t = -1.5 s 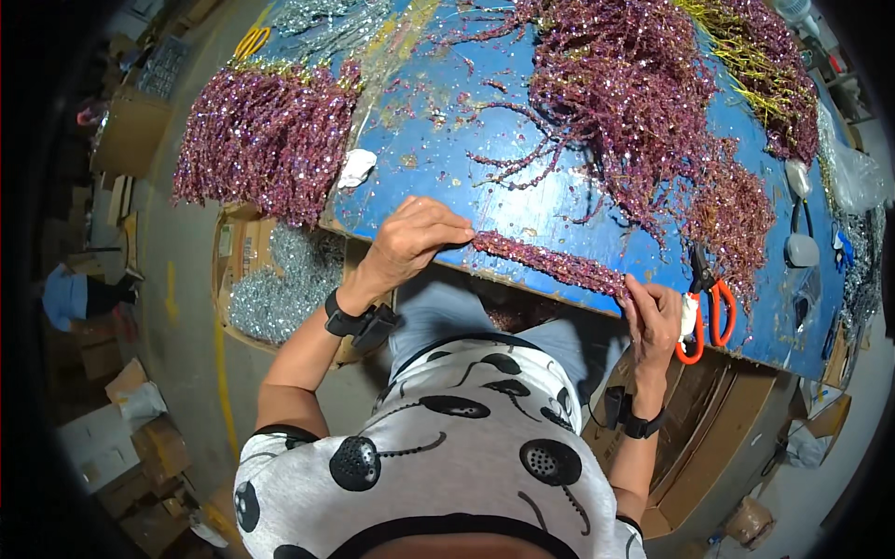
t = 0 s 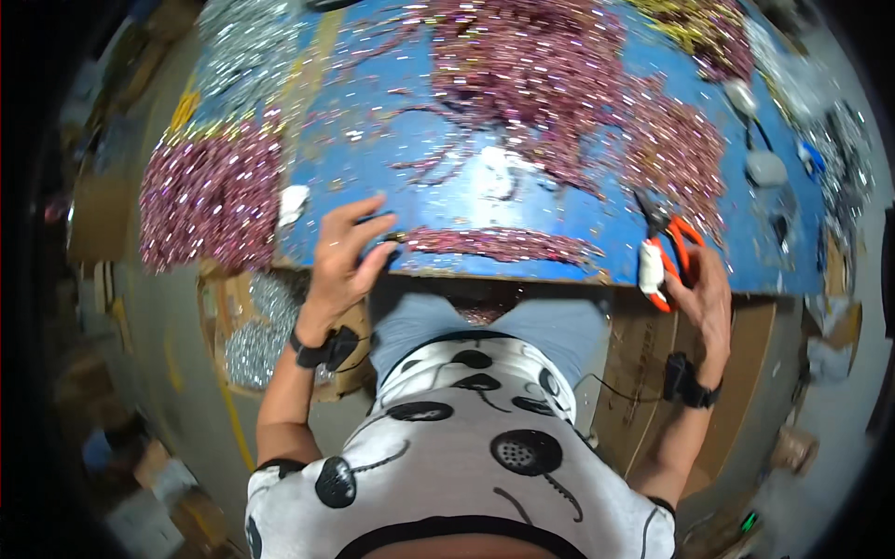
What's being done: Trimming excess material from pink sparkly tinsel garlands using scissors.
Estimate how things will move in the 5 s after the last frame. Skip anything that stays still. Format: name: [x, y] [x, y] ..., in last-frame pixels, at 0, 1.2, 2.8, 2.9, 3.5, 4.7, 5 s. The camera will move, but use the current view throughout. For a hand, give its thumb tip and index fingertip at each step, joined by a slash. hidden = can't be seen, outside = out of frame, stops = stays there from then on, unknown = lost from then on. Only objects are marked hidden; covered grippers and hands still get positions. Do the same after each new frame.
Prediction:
orange-handled scissors: [663, 250] [579, 327] [575, 321] [574, 321] [622, 317] [576, 328] [604, 324]
left hand: [391, 246]/[396, 220] [561, 264]/[552, 260] [548, 248]/[550, 240] [549, 248]/[550, 241] [538, 228]/[553, 213] [547, 268]/[550, 262] [545, 246]/[554, 235]
right hand: [673, 279]/[691, 255] [540, 366]/[576, 295] [549, 350]/[579, 297] [545, 349]/[578, 297] [592, 326]/[602, 298] [553, 351]/[573, 314] [578, 343]/[588, 314]

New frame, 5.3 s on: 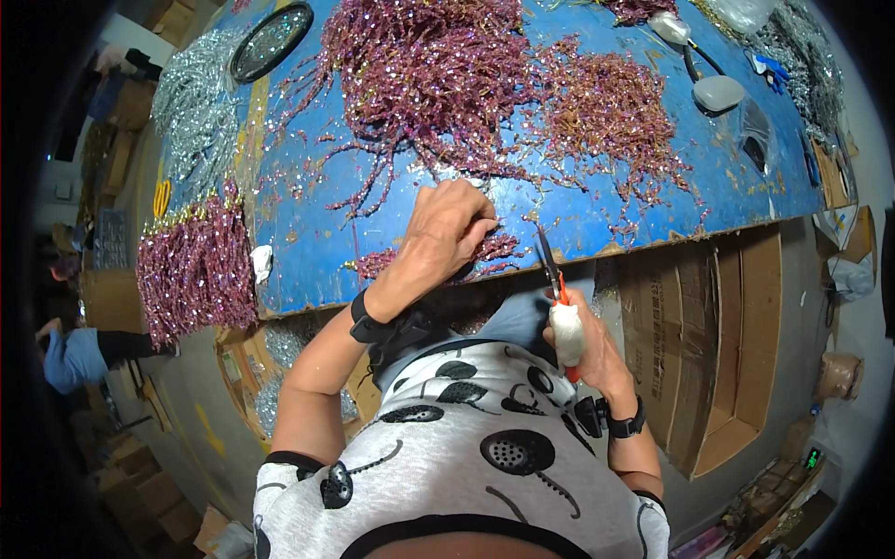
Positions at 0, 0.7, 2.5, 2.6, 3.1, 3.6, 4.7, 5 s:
orange-handled scissors: [561, 305] [538, 308] [618, 205] stops
left hand: [491, 224]/[486, 216] [489, 247]/[491, 242] [358, 278]/[364, 266] [352, 279]/[357, 267] [352, 279]/[356, 269] [347, 280]/[352, 269] stops
right hand: [551, 335]/[557, 294] [523, 347]/[534, 297] [524, 251]/[528, 239] [543, 248]/[548, 239] [519, 241]/[517, 235] [495, 246]/[492, 222] [545, 230]/[557, 222] [464, 271]/[458, 232]

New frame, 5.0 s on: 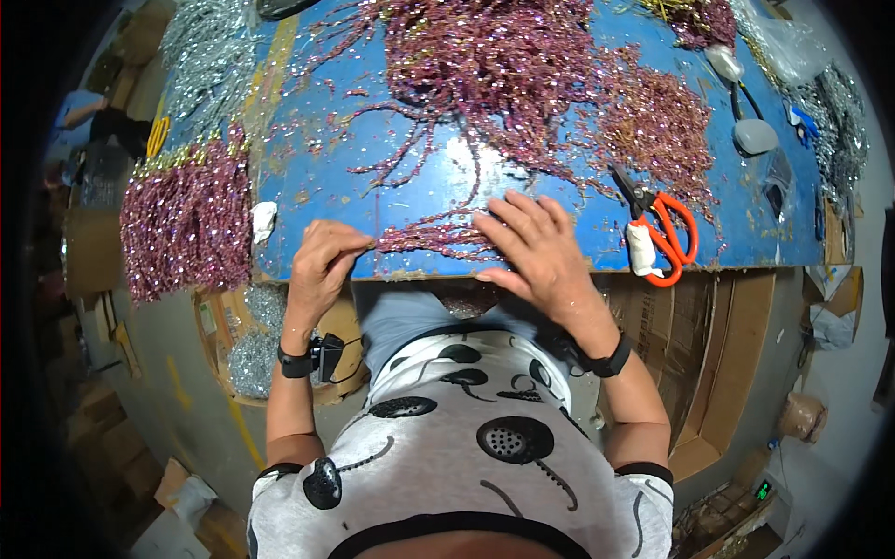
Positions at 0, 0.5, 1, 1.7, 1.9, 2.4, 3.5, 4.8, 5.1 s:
left hand: [353, 251]/[363, 242] [366, 252]/[377, 242] [356, 251]/[365, 241] [356, 250]/[364, 241] [354, 249]/[363, 240] [354, 250]/[362, 241] [355, 249]/[364, 238] [520, 222]/[525, 208] [516, 210]/[520, 210]
right hand: [491, 263]/[495, 223] [549, 262]/[559, 243] [587, 250]/[594, 244] [560, 241]/[565, 232] [573, 244]/[582, 236] [576, 261]/[584, 253] [570, 251]/[576, 245] [666, 249]/[682, 231] [654, 248]/[676, 224]

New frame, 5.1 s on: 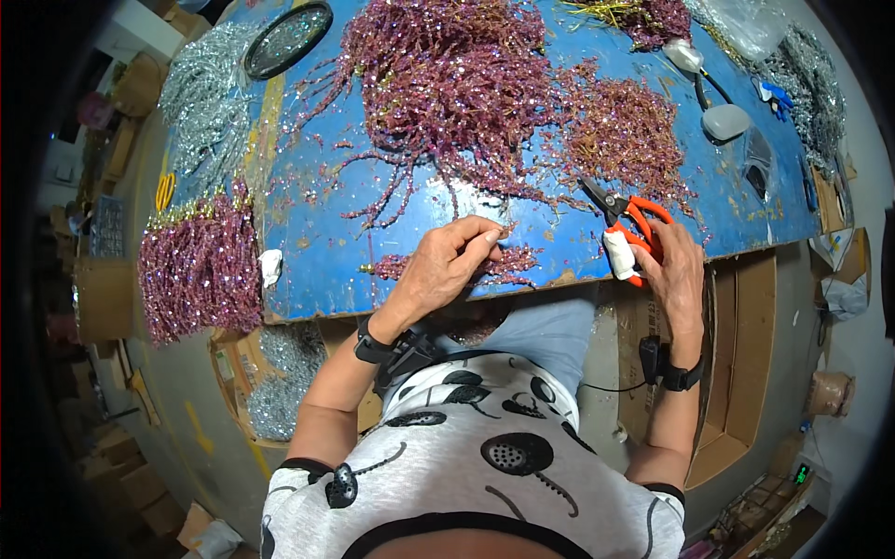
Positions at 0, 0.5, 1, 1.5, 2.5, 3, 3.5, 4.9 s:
pink sparkly tinsel tassel: [453, 264] [461, 266] [449, 266] [331, 338] hidden hidden hidden hidden
left hand: [492, 235]/[498, 234] [480, 260]/[481, 245] [375, 281]/[370, 266] [299, 332]/[298, 322] [155, 248]/[152, 238] [331, 554]/outside outside [301, 488]/[320, 514]
right hand: [636, 250]/[653, 223] [635, 252]/[653, 226] [517, 292]/[523, 244] [523, 265]/[523, 236] [513, 263]/[520, 247] [508, 266]/[515, 252] [508, 264]/[513, 251] [515, 267]/[517, 255]

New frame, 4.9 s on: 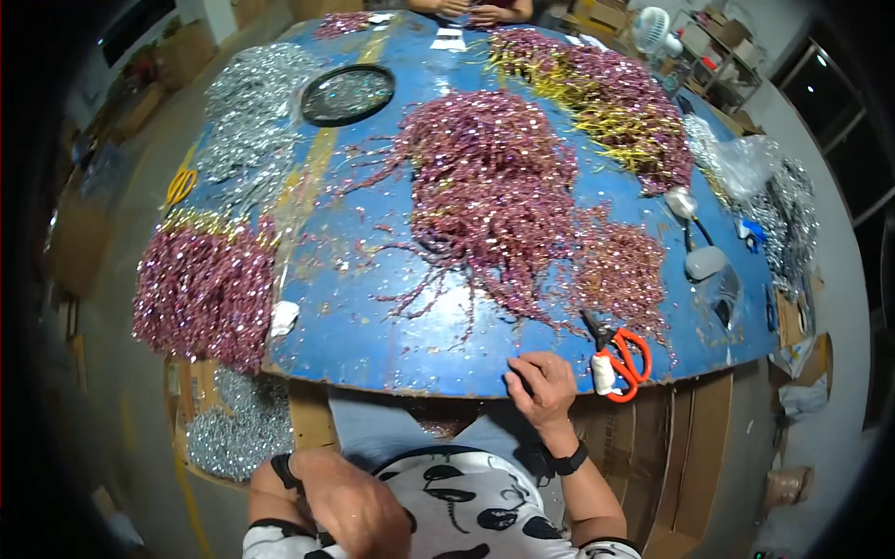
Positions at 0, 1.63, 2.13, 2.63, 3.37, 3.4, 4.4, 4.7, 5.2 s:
pink sparkly tinsel tassel: hidden hidden hidden hidden [431, 106] [428, 105] [418, 241] [455, 277] [469, 306]
left hand: [354, 535]/outside [456, 206]/[453, 201] [475, 204]/[469, 203] [490, 158]/[486, 151] [422, 25]/[411, 15] [409, 21]/[396, 12] [425, 185]/[430, 180] [457, 249]/[477, 236] [465, 238]/[476, 228]
right hand: [511, 372]/[516, 362] [565, 308]/[564, 293] [551, 329]/[551, 314] [549, 332]/[554, 325] [545, 331]/[551, 324] [544, 331]/[549, 324] [545, 345]/[553, 333] [489, 292]/[511, 240] [475, 390]/[463, 377]

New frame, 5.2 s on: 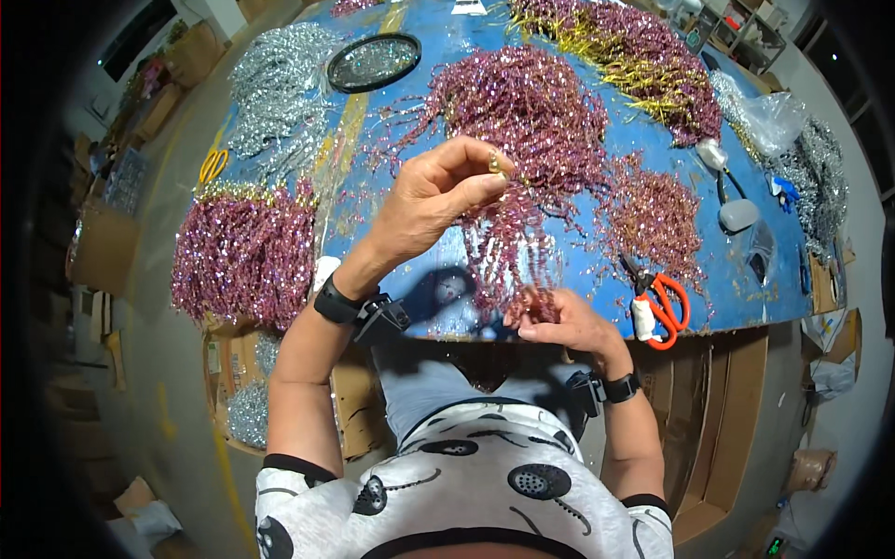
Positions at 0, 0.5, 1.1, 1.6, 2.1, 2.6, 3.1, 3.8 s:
pink sparkly tinsel tassel: [506, 249] [526, 236] [511, 218] [517, 229] [533, 247] [508, 304] [496, 311] [502, 310]
left hand: [498, 179]/[508, 169] [473, 164]/[483, 161] [509, 179]/[515, 154] [454, 182]/[462, 164] [530, 224]/[535, 194] [431, 303]/[435, 296] [412, 313]/[419, 305] [403, 311]/[413, 304]
right hand: [515, 336]/[503, 325] [575, 296]/[568, 302] [480, 249]/[501, 161] [564, 312]/[555, 302] [481, 281]/[543, 181] [560, 318]/[552, 289] [564, 324]/[563, 298] [577, 323]/[584, 292]

